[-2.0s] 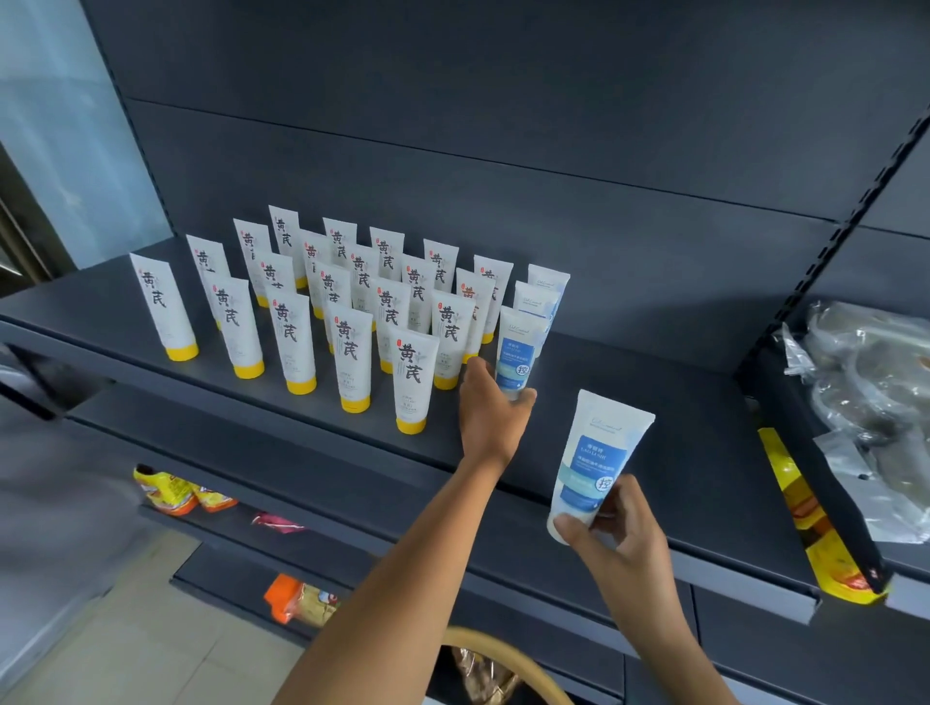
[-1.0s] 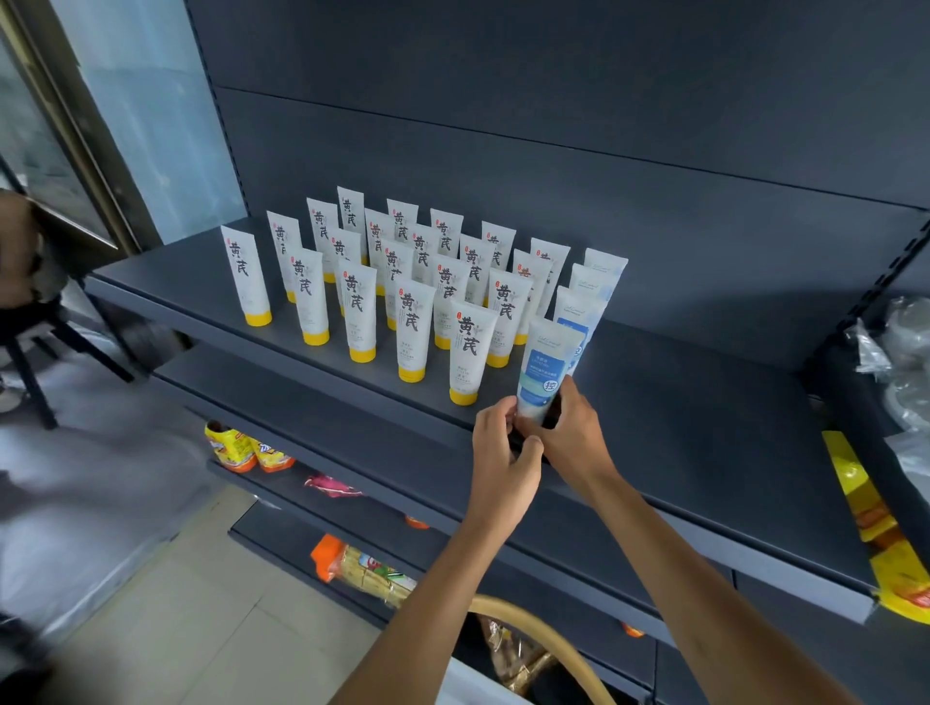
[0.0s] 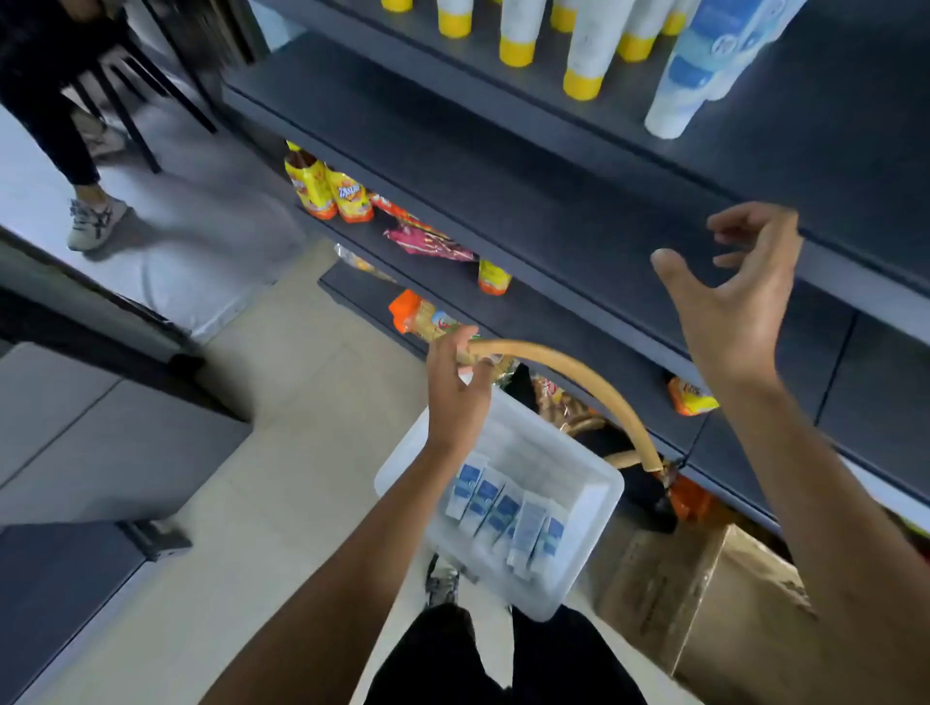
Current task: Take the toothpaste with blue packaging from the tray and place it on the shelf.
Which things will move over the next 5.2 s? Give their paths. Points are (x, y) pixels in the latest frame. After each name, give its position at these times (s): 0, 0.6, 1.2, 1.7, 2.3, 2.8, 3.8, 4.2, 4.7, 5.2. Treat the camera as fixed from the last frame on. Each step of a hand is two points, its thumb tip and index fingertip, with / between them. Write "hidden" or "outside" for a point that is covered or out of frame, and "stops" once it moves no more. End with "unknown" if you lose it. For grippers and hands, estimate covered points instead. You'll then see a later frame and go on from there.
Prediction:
blue and white toothpaste tube: (465, 486) (465, 486) (464, 476) (447, 455) (440, 431) (569, 356) outside outside outside outside
blue and white toothpaste tube: (482, 500) (482, 500) (480, 493) (467, 484) (487, 447) (691, 416) outside outside outside outside
left hand: (486, 366)/(480, 334) (444, 507)/(435, 493) (460, 497)/(455, 482) (445, 480)/(433, 474) (449, 459)/(432, 452) (571, 406)/(544, 375) (927, 71)/(903, 42) (898, 46)/(879, 25) (867, 59)/(845, 42) (835, 77)/(848, 36)
right hand: (663, 255)/(724, 228) (497, 532)/(512, 520) (475, 512)/(482, 512) (457, 499)/(464, 501) (481, 467)/(488, 465) (644, 441)/(657, 427) outside outside outside (862, 57)/(880, 36)

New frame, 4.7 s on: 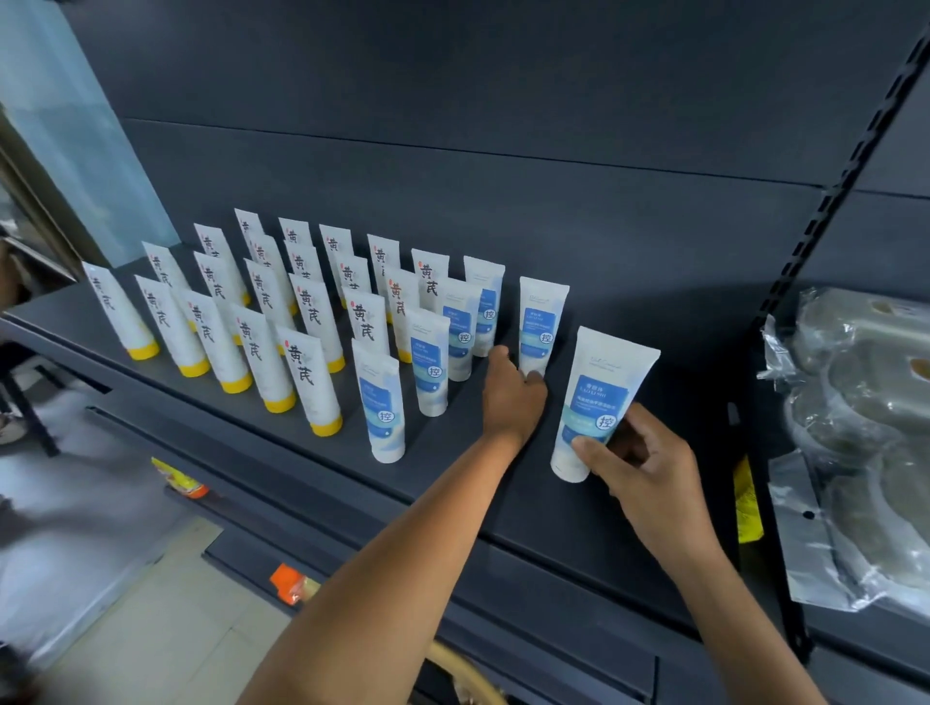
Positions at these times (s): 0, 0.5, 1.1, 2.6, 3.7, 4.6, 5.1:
blue and white toothpaste tube: (538, 327) (542, 302) stops
blue and white toothpaste tube: (597, 404) (529, 354) (521, 352) (537, 318) stops
left hand: (529, 376)/(516, 363) (498, 401)/(503, 370) (509, 402)/(509, 372) (326, 662)/(331, 597) outside outside outside
right hand: (572, 439)/(577, 411) (515, 383)/(524, 367) (508, 397)/(515, 367) (486, 551)/(501, 512) outside outside outside

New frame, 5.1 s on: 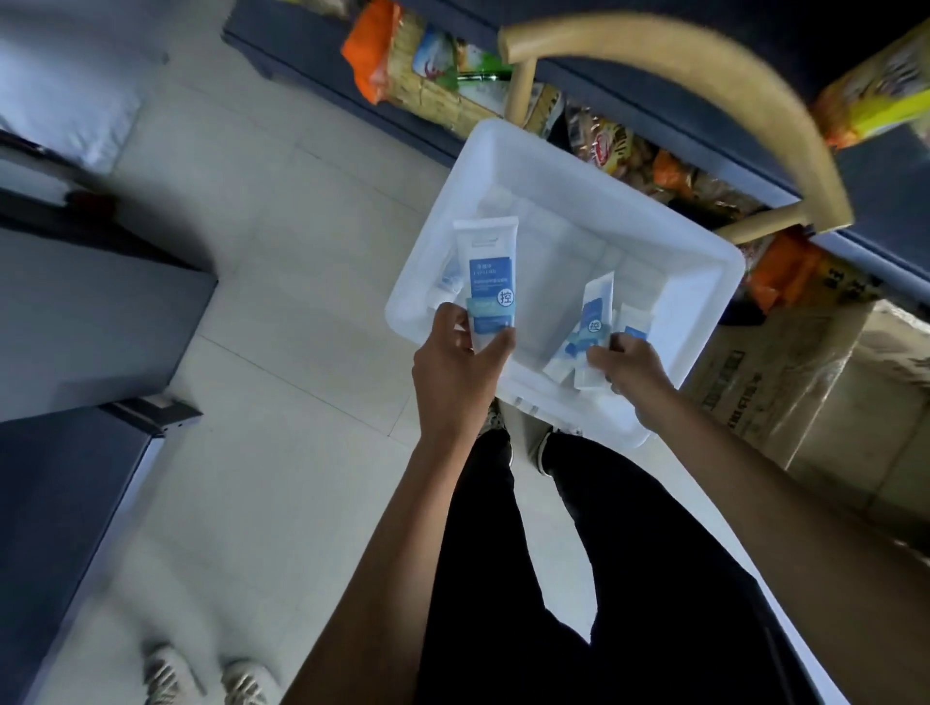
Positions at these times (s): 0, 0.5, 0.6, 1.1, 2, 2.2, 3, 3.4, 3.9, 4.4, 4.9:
blue and white toothpaste tube: (490, 282) (608, 88) hidden hidden hidden hidden hidden hidden hidden hidden hidden
blue and white toothpaste tube: (593, 323) (867, 230) outside hidden hidden hidden hidden hidden hidden hidden hidden
left hand: (509, 328)/(478, 328) (613, 222)/(553, 210) (715, 124)/(639, 81) unknown
right hand: (587, 350)/(589, 354) (797, 286)/(745, 243) outside/(901, 175) unknown

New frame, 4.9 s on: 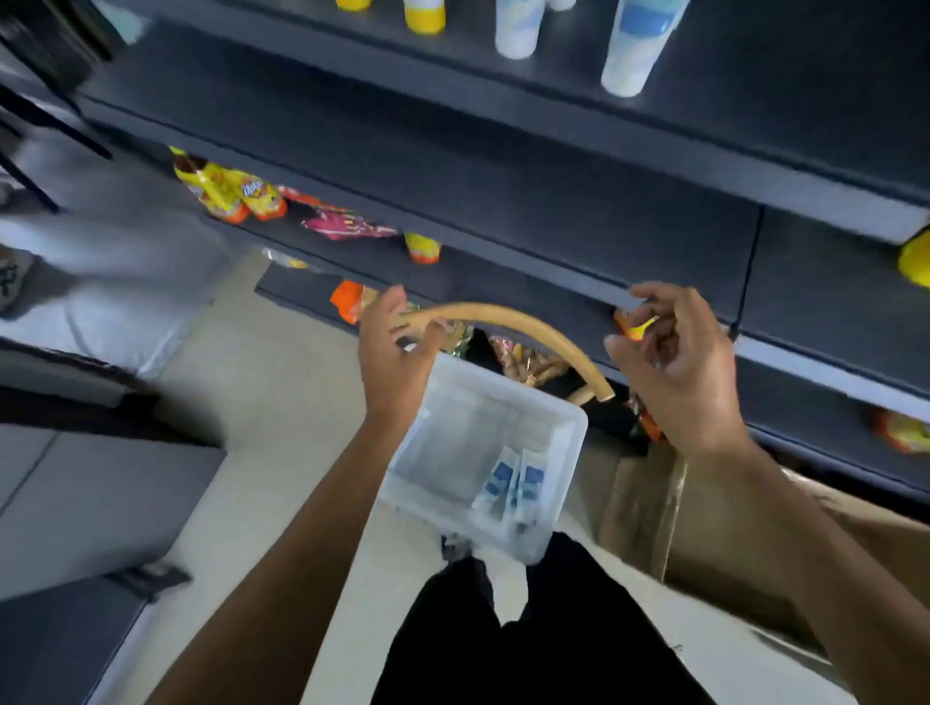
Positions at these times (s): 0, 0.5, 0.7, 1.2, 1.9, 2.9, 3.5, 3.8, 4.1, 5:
blue and white toothpaste tube: hidden (405, 433) (405, 433) (424, 438) (428, 426) (457, 314) (731, 80) (792, 42) (753, 54) (725, 86)
blue and white toothpaste tube: (497, 480) (497, 480) (497, 480) (494, 487) (487, 473) (654, 347) outside outside outside outside
left hand: (433, 338)/(404, 310) (426, 464)/(404, 444) (417, 460)/(397, 443) (426, 463)/(421, 449) (436, 454)/(430, 432) (496, 364)/(475, 327) (743, 171)/(720, 105) (791, 134)/(756, 63) (744, 146)/(730, 80) (737, 168)/(670, 111)
right hand: (601, 357)/(621, 316) (501, 482)/(518, 461) (488, 485)/(502, 472) (483, 511)/(492, 513) (473, 494)/(488, 494) (593, 397)/(630, 358) (865, 10)/outside outside outside outside

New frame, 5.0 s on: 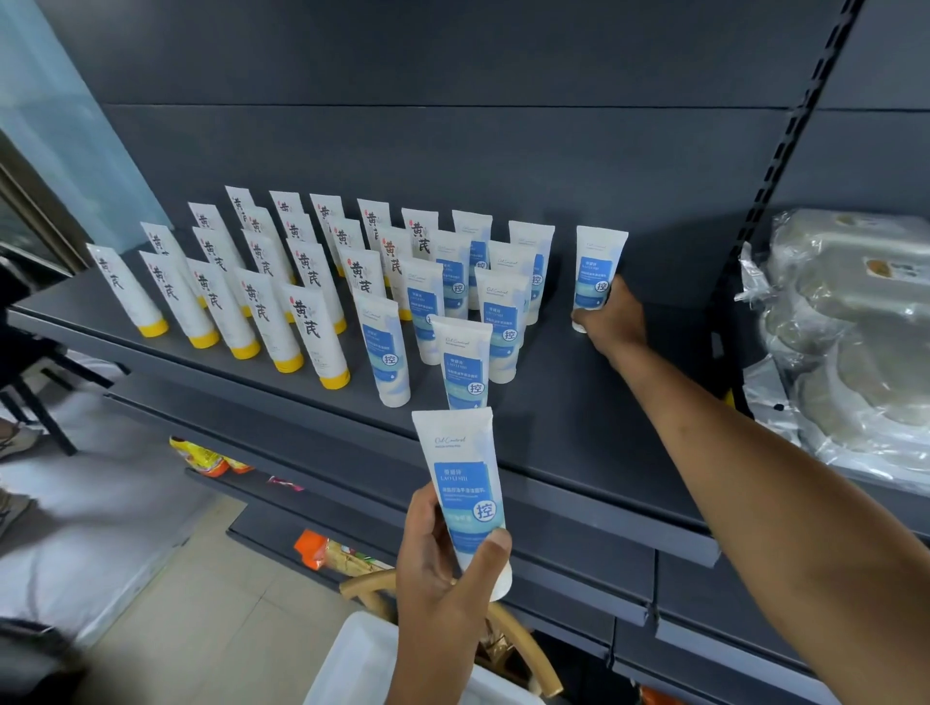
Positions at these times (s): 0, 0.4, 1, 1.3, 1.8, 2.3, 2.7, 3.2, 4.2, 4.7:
blue and white toothpaste tube: (465, 494) (489, 476) (594, 313) (589, 302) (589, 296) (586, 304) (586, 304) hidden hidden hidden
blue and white toothpaste tube: (594, 276) (601, 249) (601, 249) (601, 249) (601, 249) (601, 249) (601, 249) hidden hidden hidden
left hand: (505, 537)/(462, 481) (534, 512)/(485, 450) (606, 346)/(589, 321) (591, 334)/(577, 314) (593, 331)/(571, 310) (591, 398)/(561, 363) (449, 602)/(444, 557) outside outside outside
right hand: (572, 318)/(592, 289) (593, 330)/(630, 311) (630, 372)/(611, 362) (598, 356)/(593, 351) (587, 344)/(591, 341) (598, 400)/(617, 374) (546, 570)/(569, 516) outside outside outside

